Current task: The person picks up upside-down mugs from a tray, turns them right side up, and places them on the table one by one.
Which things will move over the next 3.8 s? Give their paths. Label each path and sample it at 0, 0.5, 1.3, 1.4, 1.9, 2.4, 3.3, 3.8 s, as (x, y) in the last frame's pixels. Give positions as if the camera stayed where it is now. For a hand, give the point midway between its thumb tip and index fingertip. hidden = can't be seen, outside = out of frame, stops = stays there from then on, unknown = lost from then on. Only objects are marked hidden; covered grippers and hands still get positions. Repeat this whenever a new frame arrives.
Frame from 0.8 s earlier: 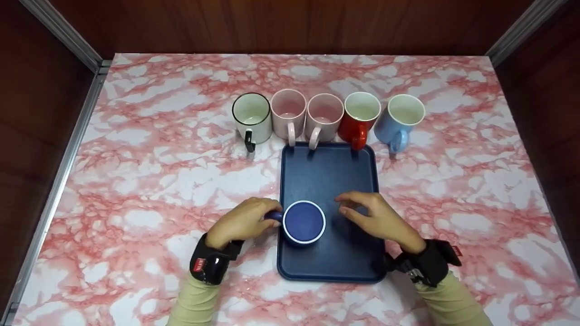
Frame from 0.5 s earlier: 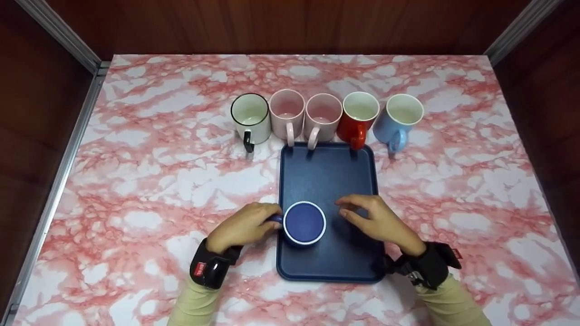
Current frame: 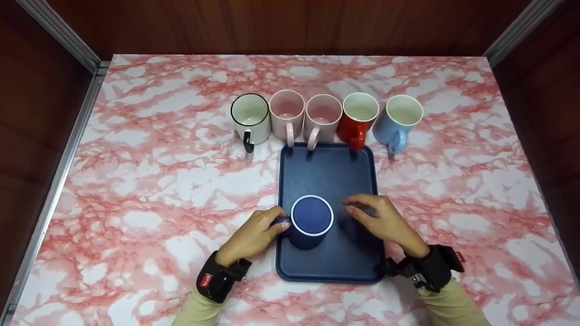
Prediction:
dark blue mug: (310, 221) (312, 198) (333, 180) (335, 180) (358, 178) (421, 176) (440, 128) (435, 119)
left hand: (293, 220) (296, 203) (319, 199) (321, 201) (317, 191) (293, 186) (281, 191) (283, 190)
right hand: (350, 204) (350, 217) (333, 211) (337, 212) (374, 204) (441, 196) (451, 147) (442, 137)

